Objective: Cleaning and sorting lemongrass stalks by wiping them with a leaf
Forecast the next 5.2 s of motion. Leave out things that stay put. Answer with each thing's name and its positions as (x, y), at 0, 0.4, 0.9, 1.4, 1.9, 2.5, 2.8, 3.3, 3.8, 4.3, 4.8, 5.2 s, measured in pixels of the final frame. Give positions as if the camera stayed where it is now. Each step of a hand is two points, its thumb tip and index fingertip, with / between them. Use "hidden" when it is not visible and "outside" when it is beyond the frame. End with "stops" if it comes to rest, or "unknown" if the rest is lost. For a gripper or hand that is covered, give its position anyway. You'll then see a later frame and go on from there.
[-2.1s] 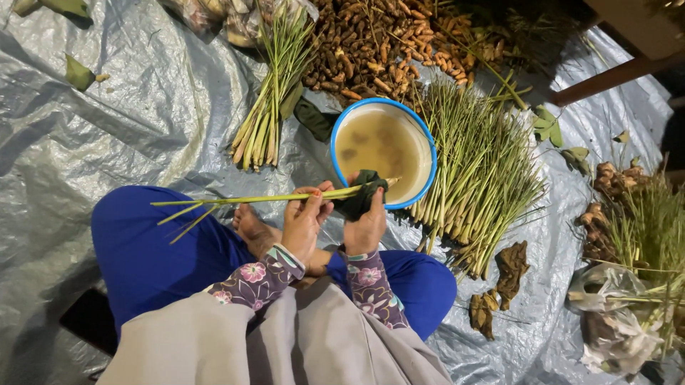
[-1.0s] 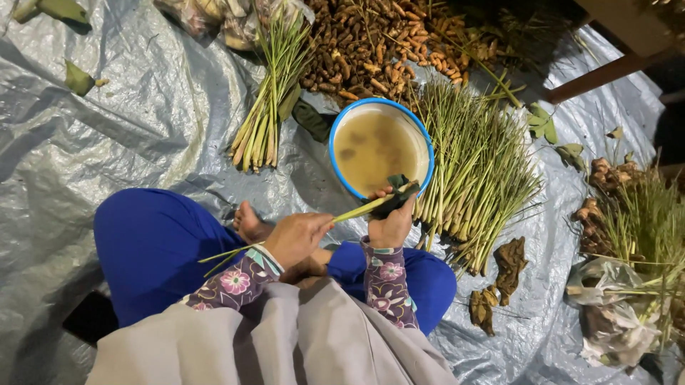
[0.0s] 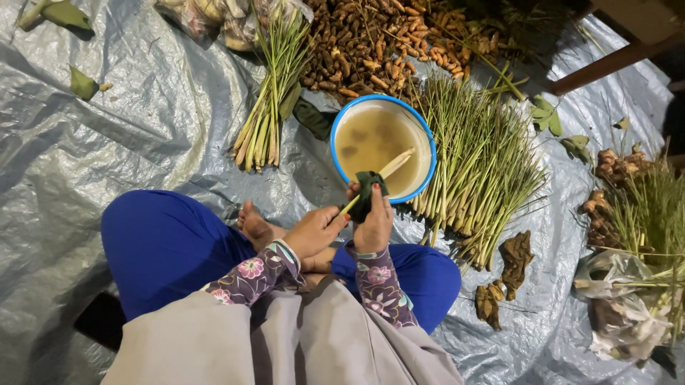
lemongrass stalk: (338, 215) (344, 220) (345, 227) (332, 213) (340, 210) (342, 220) (338, 225) (336, 228) (340, 213) (342, 216) (340, 226) (338, 229)
dark green wiping leaf: (366, 194) (384, 189) (400, 186) (407, 184) (356, 199) (379, 194) (388, 193) (398, 192) (375, 196) (370, 195) (390, 192) (404, 190)
left hand: (344, 216)/(336, 227) (345, 222)/(339, 236) (342, 230)/(340, 244) (330, 218)/(336, 223) (340, 217)/(335, 219) (338, 227)/(337, 228) (337, 231)/(339, 229) (334, 233)/(334, 237) (336, 217)/(340, 226) (340, 220)/(341, 225) (337, 233)/(339, 233) (335, 236)/(339, 232)
right hand: (376, 185)/(368, 181) (396, 180)/(384, 176) (418, 178)/(401, 180) (435, 180)/(414, 166) (363, 191)/(354, 182) (394, 180)/(382, 175) (404, 179)/(391, 175) (415, 183)/(403, 172) (399, 189)/(383, 171) (381, 186)/(376, 178) (404, 182)/(394, 177) (423, 184)/(410, 176)

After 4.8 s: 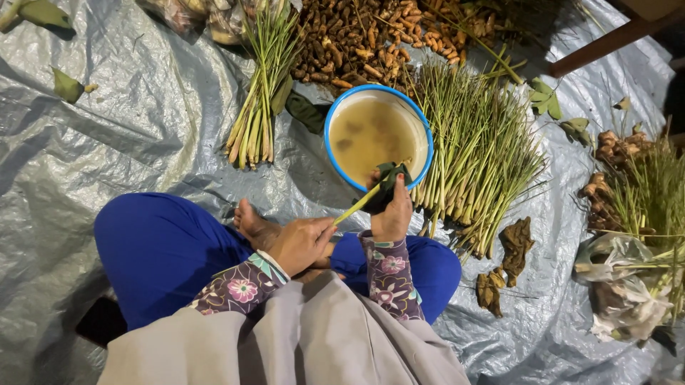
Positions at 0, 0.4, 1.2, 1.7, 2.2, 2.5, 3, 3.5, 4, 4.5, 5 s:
lemongrass stalk: (337, 221) (335, 225) (328, 197) (334, 206) (334, 209) (336, 185) (333, 195) (327, 205) (322, 215) (325, 193) (328, 201)
dark green wiping leaf: (386, 185) (400, 183) (349, 191) (371, 183) (397, 174) (378, 182) (365, 181) (376, 178) (396, 179) (366, 189) (353, 187)
left hand: (334, 229)/(336, 229) (332, 233)/(336, 228) (336, 207)/(339, 204) (341, 208)/(348, 202) (336, 213)/(344, 207) (337, 189)/(343, 182) (336, 199)/(339, 196) (327, 210)/(331, 206) (323, 217)/(326, 217) (327, 198)/(330, 194) (329, 206)/(332, 200)
right hand: (401, 175)/(390, 169) (420, 175)/(406, 168) (364, 187)/(352, 178) (385, 171)/(372, 167) (416, 166)/(400, 159) (399, 177)/(388, 162) (375, 172)/(372, 163) (389, 169)/(385, 159) (414, 169)/(406, 161) (382, 174)/(370, 163) (361, 178)/(351, 172)

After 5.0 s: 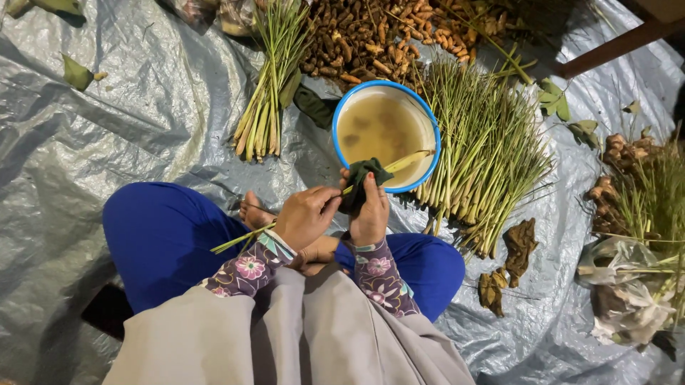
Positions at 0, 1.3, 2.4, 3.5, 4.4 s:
lemongrass stalk: (336, 196) (304, 202) (295, 107) (372, 88) (390, 170)
dark green wiping leaf: (362, 183) (405, 178) (363, 204) (350, 194) (381, 188)
left hand: (337, 201)/(341, 195) (317, 201)/(320, 200) (311, 156)/(277, 129) (342, 208)/(336, 205) (345, 248)/(337, 243)
right hand: (370, 174)/(361, 167) (423, 169)/(407, 161) (368, 192)/(360, 187) (349, 180)/(339, 177) (391, 170)/(379, 167)

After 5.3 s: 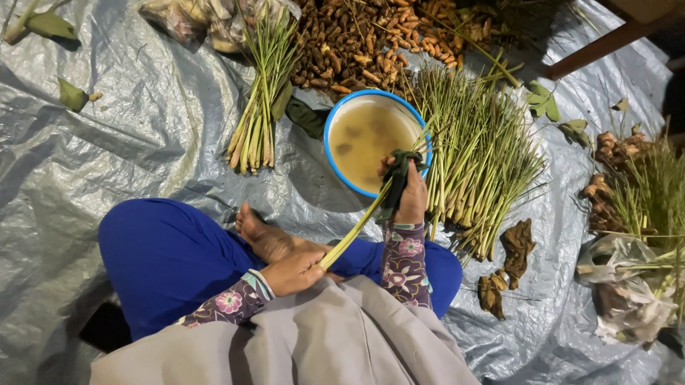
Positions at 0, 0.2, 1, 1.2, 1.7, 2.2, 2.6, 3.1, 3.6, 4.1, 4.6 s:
lemongrass stalk: (372, 206) (372, 209) (366, 209) (367, 209) (352, 207) (371, 165) (383, 177) (380, 203) (376, 211) (371, 214) (364, 215)
dark green wiping leaf: (396, 181) (402, 178) (412, 174) (419, 173) (448, 172) (394, 207) (364, 212) (397, 196) (412, 188) (417, 181) (427, 183)
left hand: (321, 269)/(317, 270) (318, 269)/(313, 270) (303, 267)/(295, 268) (299, 267)/(291, 268) (298, 261)/(280, 267) (325, 224)/(319, 246) (339, 230)/(329, 254) (332, 250)/(322, 270) (328, 256)/(312, 272) (321, 261)/(300, 272) (308, 262)/(298, 270)
right hand: (411, 159)/(398, 157) (417, 157)/(403, 156) (428, 153)/(417, 146) (436, 152)/(426, 145) (471, 161)/(466, 154) (406, 187)/(397, 179) (372, 191)/(363, 187) (410, 176)/(400, 173) (425, 167)/(415, 166) (434, 164)/(418, 163) (445, 162)/(430, 159)

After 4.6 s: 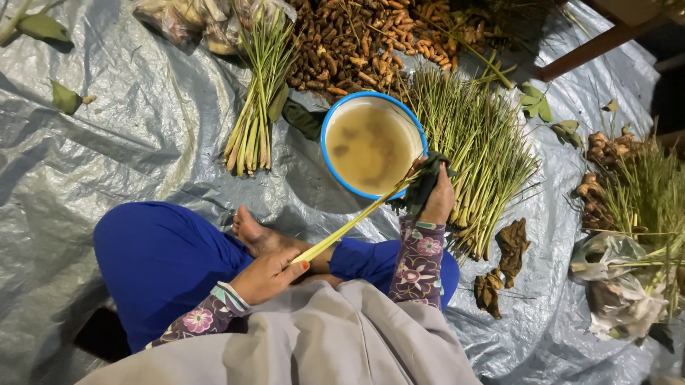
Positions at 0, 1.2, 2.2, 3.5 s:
lemongrass stalk: (362, 216) (379, 171) (366, 198) (313, 177)
dark green wiping leaf: (424, 183) (354, 209) (397, 184) (450, 198)
left hand: (306, 263)/(296, 271) (333, 220)/(337, 236) (307, 246)/(309, 265) (269, 232)/(278, 240)
right hand: (441, 162)/(426, 159) (356, 194)/(344, 190) (403, 166)/(395, 162) (470, 188)/(463, 182)

